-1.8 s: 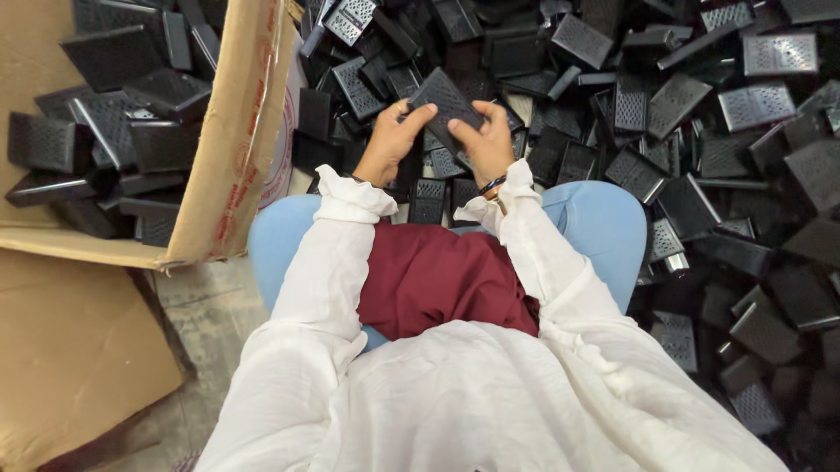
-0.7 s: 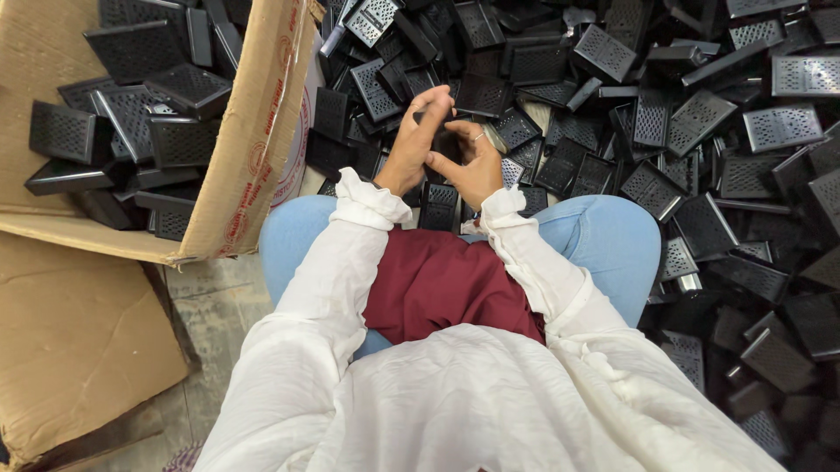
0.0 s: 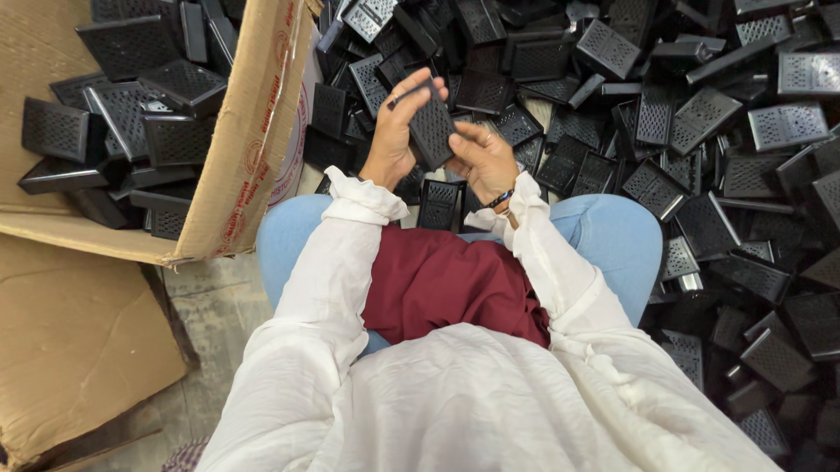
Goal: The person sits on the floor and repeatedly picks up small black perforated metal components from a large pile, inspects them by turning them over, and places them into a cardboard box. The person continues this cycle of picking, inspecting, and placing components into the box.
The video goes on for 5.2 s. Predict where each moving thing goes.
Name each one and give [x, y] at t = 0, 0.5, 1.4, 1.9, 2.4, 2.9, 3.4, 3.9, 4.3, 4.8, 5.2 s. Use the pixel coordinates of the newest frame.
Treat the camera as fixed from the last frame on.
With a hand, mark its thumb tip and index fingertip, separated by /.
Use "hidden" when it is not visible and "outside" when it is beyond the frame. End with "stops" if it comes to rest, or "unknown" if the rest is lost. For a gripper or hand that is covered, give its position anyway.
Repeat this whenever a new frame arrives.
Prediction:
black perforated case: [428, 123] outside [155, 92] stops
black perforated case: hidden hidden hidden hidden hidden [417, 65] [456, 70] [438, 122] [438, 107] [451, 103] [445, 88]
left hand: [423, 96]/[429, 75] [323, 47]/[320, 63] [398, 63]/[400, 62] [411, 74]/[408, 74] [416, 72]/[409, 74] [435, 92]/[416, 61] [425, 55]/[427, 72] [408, 73]/[437, 84] [391, 61]/[433, 59] [440, 82]/[449, 62] [420, 58]/[435, 54]
right hand: [459, 139]/[454, 127] [535, 94]/[544, 85] [493, 169]/[515, 126] [505, 117]/[527, 66] [487, 127]/[505, 81] [515, 132]/[552, 93] [523, 100]/[535, 70] [425, 144]/[443, 103] [427, 123]/[444, 90] [439, 121]/[458, 97] [477, 106]/[466, 98]

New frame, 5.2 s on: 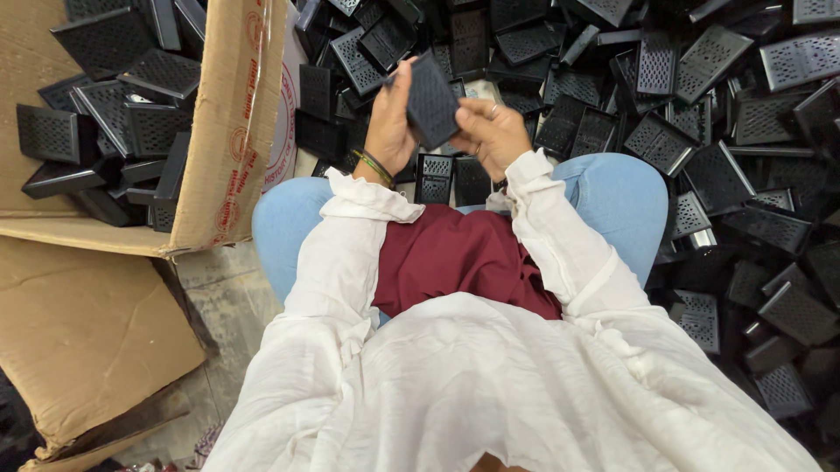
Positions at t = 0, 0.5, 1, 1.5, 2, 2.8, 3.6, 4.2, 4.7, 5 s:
black perforated case: [430, 101] [107, 97] [98, 194] stops
black perforated case: hidden hidden [457, 79] [380, 98] [454, 105] [427, 105] [398, 83] hidden hidden hidden
black perforated case: hidden hidden hidden hidden hidden hidden hidden [500, 106] [398, 94] [409, 93]
left hand: [405, 75]/[420, 67] [190, 92]/[245, 51] [410, 64]/[420, 71] [373, 62]/[354, 40] [441, 86]/[449, 93] [379, 64]/[428, 63] [380, 52]/[387, 29] [421, 74]/[440, 99] [402, 68]/[383, 55] [343, 50]/[405, 45]
right hand: [464, 113]/[454, 104] [490, 137]/[489, 101] [492, 85]/[484, 79] [493, 135]/[490, 124] [475, 103]/[477, 86] [425, 137]/[435, 93] [459, 101]/[454, 88] [493, 109]/[500, 97] [496, 112]/[507, 89] [492, 116]/[494, 102]

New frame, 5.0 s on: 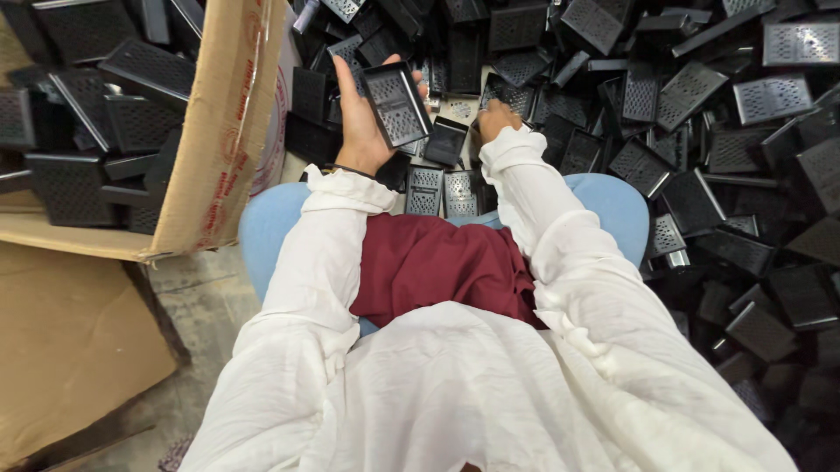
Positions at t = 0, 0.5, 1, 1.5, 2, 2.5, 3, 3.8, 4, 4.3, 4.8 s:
black perforated case: [396, 104] [420, 122] [411, 116] [423, 117] [405, 103] hidden hidden [125, 226] stops
black perforated case: hidden hidden hidden hidden hidden [502, 96] [387, 114] [425, 99] [406, 108] [410, 108] [414, 104]
left hand: [334, 58]/[394, 57] [426, 86]/[434, 103] [371, 67]/[418, 72] [400, 81]/[424, 76] [401, 74]/[404, 64] [296, 42]/[314, 40] [393, 74]/[381, 55] [415, 73]/[418, 89] [352, 55]/[408, 57] [364, 58]/[418, 63] [422, 79]/[418, 62]
right hand: [475, 130]/[477, 117] [459, 107]/[467, 89] [429, 118]/[437, 96] [416, 133]/[429, 102] [434, 116]/[431, 107] [495, 100]/[489, 98] [447, 89]/[453, 65] [416, 119]/[445, 81] [416, 124]/[429, 84] [411, 129]/[422, 92] [413, 134]/[421, 92]

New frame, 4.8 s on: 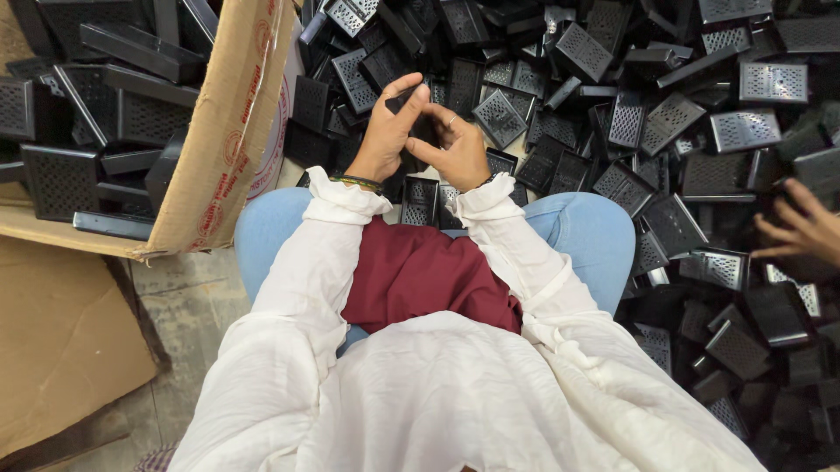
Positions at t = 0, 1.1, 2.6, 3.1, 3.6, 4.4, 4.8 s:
black perforated case: [415, 118] [46, 73] stops
black perforated case: hidden hidden [426, 112] [413, 118] [406, 117] [319, 4] [47, 130]
left hand: [421, 95]/[419, 79] [282, 43]/[327, 56] [440, 107]/[448, 108] [385, 75]/[421, 82] [407, 87]/[412, 77] [341, 61]/[334, 58] [254, 41]/[287, 32]
right hand: [410, 147]/[420, 107] [426, 64]/[442, 42] [430, 151]/[438, 126] [416, 155]/[426, 127] [436, 137]/[433, 115] [478, 114]/[482, 104] [415, 84]/[424, 69]

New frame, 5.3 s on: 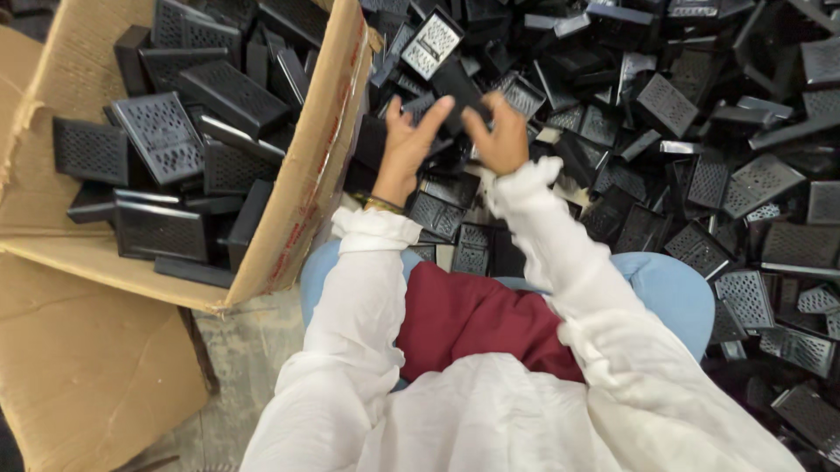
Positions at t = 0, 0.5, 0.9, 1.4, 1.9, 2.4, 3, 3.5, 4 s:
black perforated case: [459, 92] [377, 111] [378, 116] [389, 131] [547, 203] [486, 195] [503, 202] [493, 201] hidden
left hand: [442, 106]/[403, 98] [374, 82]/[342, 57] [372, 82]/[352, 64] [373, 85]/[374, 84] [526, 165]/[526, 168] [421, 133]/[469, 130] [448, 146]/[490, 142] [483, 161]/[486, 132] [359, 111]/[377, 96]
right hand: [462, 112]/[471, 102] [382, 245]/[370, 222] [383, 201]/[373, 174] [466, 127]/[465, 121] [526, 190]/[551, 165] [477, 213]/[487, 172] [483, 222]/[495, 179] [509, 189]/[507, 168] [438, 228]/[455, 193]

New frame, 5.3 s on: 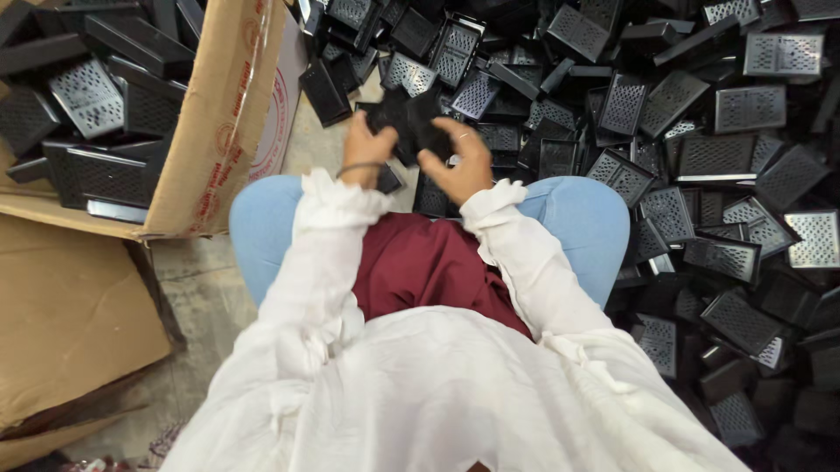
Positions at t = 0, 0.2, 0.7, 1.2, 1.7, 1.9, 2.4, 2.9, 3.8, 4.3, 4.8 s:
black perforated case: [407, 123] [401, 145] [401, 137] [411, 139] [400, 134] [424, 108] [271, 152] [112, 198] stops
black perforated case: hidden hidden hidden hidden hidden hidden [369, 190] [404, 104] [392, 146] [378, 116] [393, 109]
black perforated case: hidden hidden hidden hidden hidden hidden hidden hidden [429, 145] [401, 113] [403, 118]
left hand: [394, 127]/[381, 107] [384, 114]/[382, 88] [356, 91]/[404, 89] [392, 99]/[409, 90] [390, 96]/[403, 80] [436, 137]/[434, 122] [217, 54]/[230, 41] [360, 68]/[378, 71] [384, 80]/[405, 114] [332, 73]/[386, 71] [406, 96]/[397, 69]
right hand: [428, 155]/[440, 125] [405, 165]/[413, 132] [411, 166]/[418, 134] [409, 168]/[419, 135] [435, 152]/[430, 138] [457, 135]/[458, 123] [373, 193]/[353, 183] [426, 104]/[398, 110] [438, 121]/[428, 97] [399, 135]/[409, 111] [392, 143]/[406, 110]

